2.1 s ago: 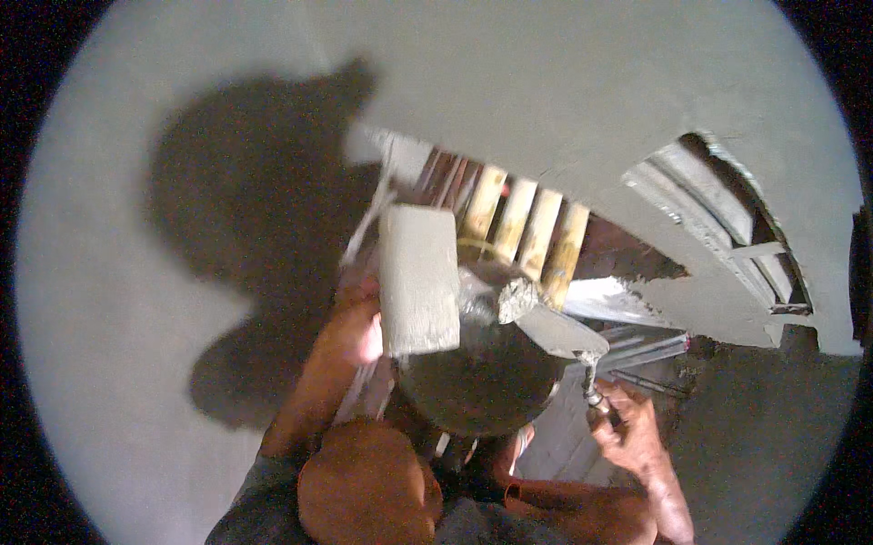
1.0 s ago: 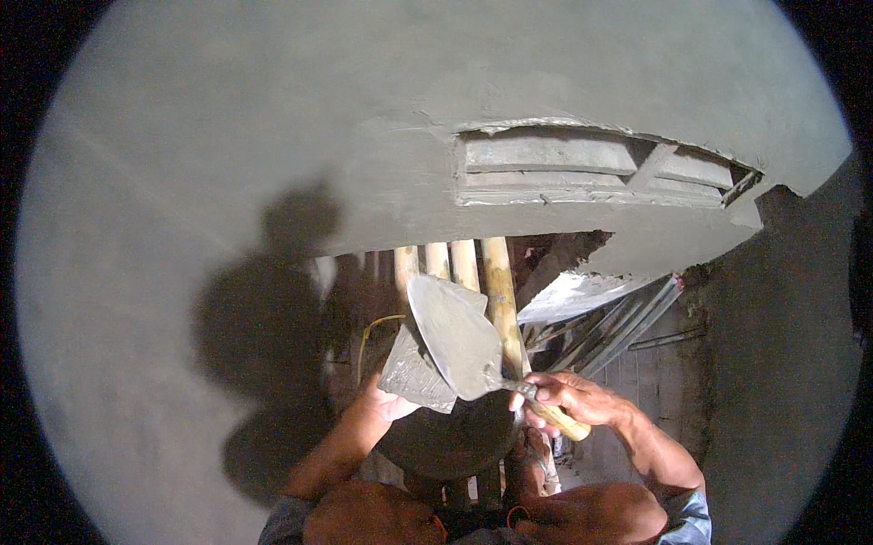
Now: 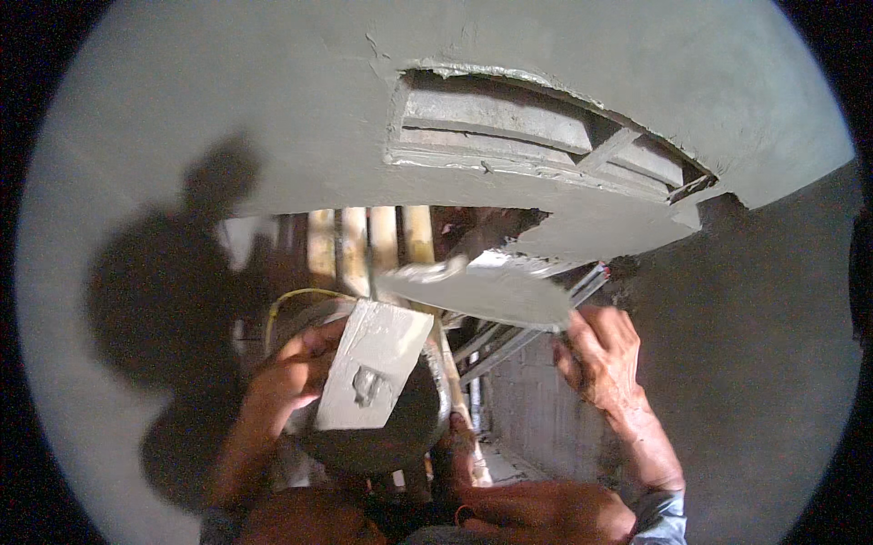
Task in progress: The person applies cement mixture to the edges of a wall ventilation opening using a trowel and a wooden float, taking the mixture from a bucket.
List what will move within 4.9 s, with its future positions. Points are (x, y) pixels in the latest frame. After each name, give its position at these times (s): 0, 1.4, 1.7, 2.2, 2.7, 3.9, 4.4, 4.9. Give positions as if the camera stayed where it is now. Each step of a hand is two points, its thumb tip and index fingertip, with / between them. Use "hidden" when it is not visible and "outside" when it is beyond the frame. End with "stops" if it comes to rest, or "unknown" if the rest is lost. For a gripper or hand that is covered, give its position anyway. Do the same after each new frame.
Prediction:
steel trowel with wooden handle: (498, 296) (695, 127) (639, 70) (649, 162) (640, 115) (667, 138) (625, 68) (569, 17)
rectangular wooden float: (374, 365) (358, 397) (369, 396) (364, 395) stops
left hand: (350, 373)/(366, 330) (333, 405)/(346, 361) (344, 401)/(360, 355) (330, 392)/(356, 356) (324, 396)/(353, 361) (328, 403)/(356, 356) (330, 408)/(355, 358) (332, 397)/(363, 357)
right hand: (571, 343)/(572, 316) (702, 211)/(705, 187) (704, 147)/(698, 126) (657, 229)/(666, 213) (639, 188)/(653, 170) (678, 217)/(683, 191) (688, 162)/(682, 135) (666, 109)/(660, 88)

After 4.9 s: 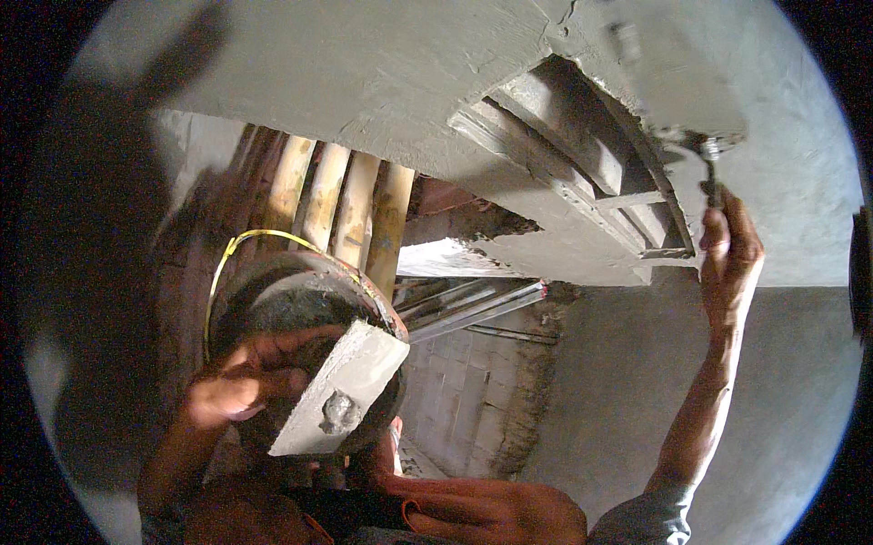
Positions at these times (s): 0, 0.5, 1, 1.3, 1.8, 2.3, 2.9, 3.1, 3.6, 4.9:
steel trowel with wooden handle: (686, 93) (576, 180) (588, 147) (640, 203) (501, 261) (445, 313) (458, 300) (460, 303) (623, 291) (682, 194)
rectangular wooden float: (340, 390) (336, 383) (324, 385) (286, 369) (319, 257) (351, 252) (368, 294) (358, 293) (337, 329) (185, 231)
left hand: (314, 388)/(345, 337) (310, 404)/(333, 334) (293, 391)/(314, 337) (268, 363)/(276, 332) (311, 321)/(315, 271) (310, 256)/(349, 253) (339, 279)/(367, 244) (337, 277)/(356, 247) (328, 300)/(340, 254) (158, 223)/(186, 180)
right hand: (724, 209)/(721, 187) (581, 264)/(603, 243) (587, 236)/(611, 216) (628, 266)/(645, 253) (531, 356)/(499, 352) (492, 378)/(473, 367) (516, 379)/(513, 353) (515, 370)/(527, 344) (580, 327)/(589, 312) (639, 228)/(628, 206)

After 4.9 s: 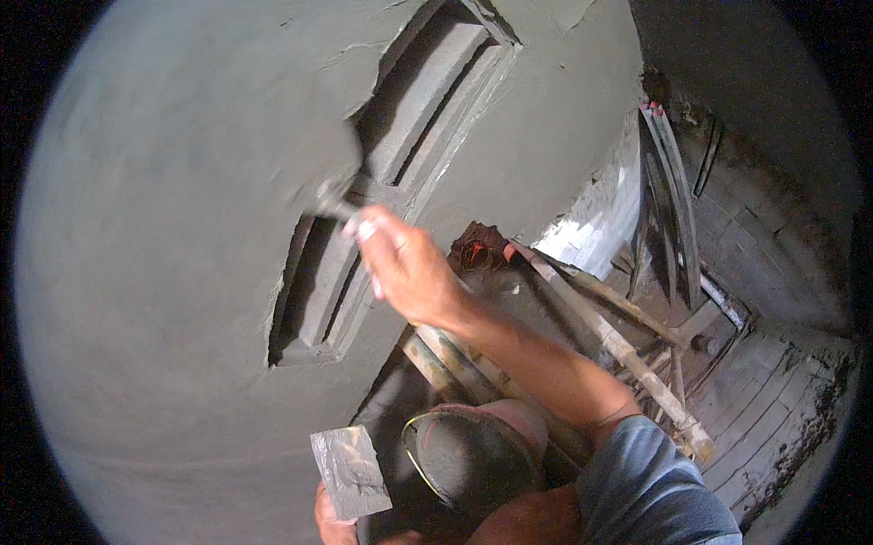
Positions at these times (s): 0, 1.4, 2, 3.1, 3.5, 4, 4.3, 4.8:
steel trowel with wooden handle: (316, 157) (418, 86) (409, 65) (319, 203) (258, 219) (317, 206) (329, 210) (372, 201)
right hand: (367, 232)/(356, 240) (446, 149)/(399, 177) (436, 122)/(394, 154) (339, 315)/(345, 294) (282, 303)/(298, 293) (342, 292)/(315, 301) (348, 290)/(325, 299) (388, 278)/(364, 293)

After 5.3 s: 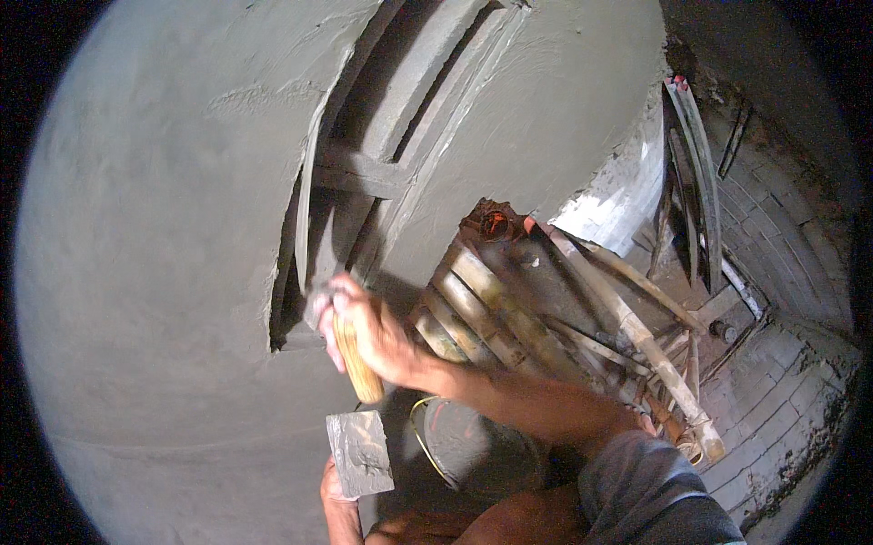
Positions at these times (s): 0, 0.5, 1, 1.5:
steel trowel with wooden handle: (306, 204) (456, 294) (484, 413) (473, 360)
rectangular wooden float: (360, 452) (418, 409) (432, 400) (426, 396)
left hand: (345, 456)/(349, 438) (403, 419)/(417, 404) (404, 408)/(417, 393) (409, 400)/(419, 382)
right hand: (338, 293)/(323, 310) (512, 384)/(503, 374) (541, 434)/(550, 433) (525, 389)/(518, 370)

